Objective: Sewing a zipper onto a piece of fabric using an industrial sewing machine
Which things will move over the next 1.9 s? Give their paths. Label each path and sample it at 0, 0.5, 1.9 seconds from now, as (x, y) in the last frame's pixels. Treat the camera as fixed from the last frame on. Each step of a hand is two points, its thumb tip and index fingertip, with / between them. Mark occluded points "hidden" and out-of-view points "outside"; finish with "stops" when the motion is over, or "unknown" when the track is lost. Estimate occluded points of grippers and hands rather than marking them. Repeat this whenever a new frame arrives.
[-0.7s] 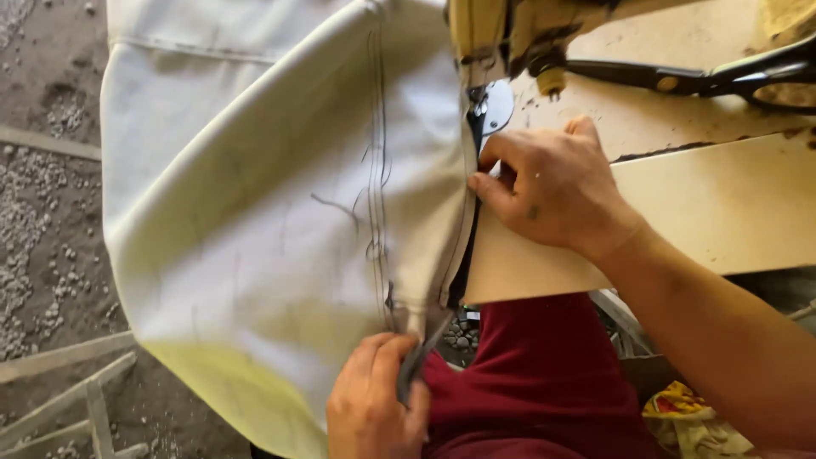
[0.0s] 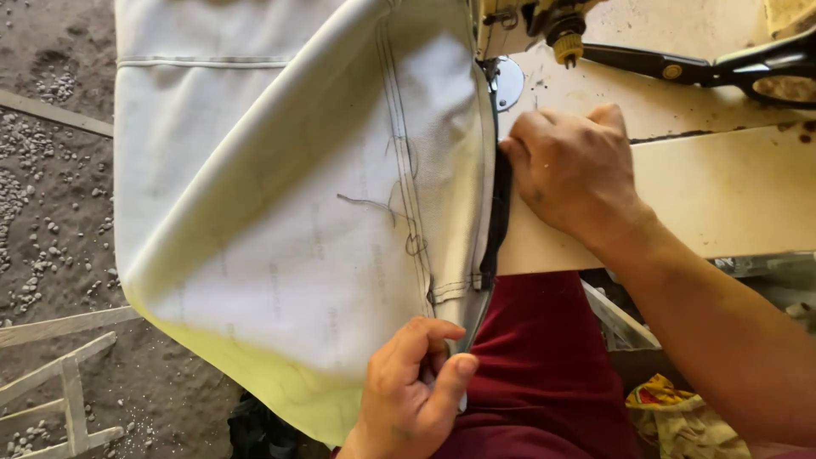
white fabric cover: (312, 210) (306, 219) (303, 224)
left hand: (466, 355)/(460, 336) (280, 231)/(231, 184) (495, 344)/(472, 307)
right hand: (502, 138)/(521, 148) (498, 200)/(510, 173) (559, 307)/(557, 311)

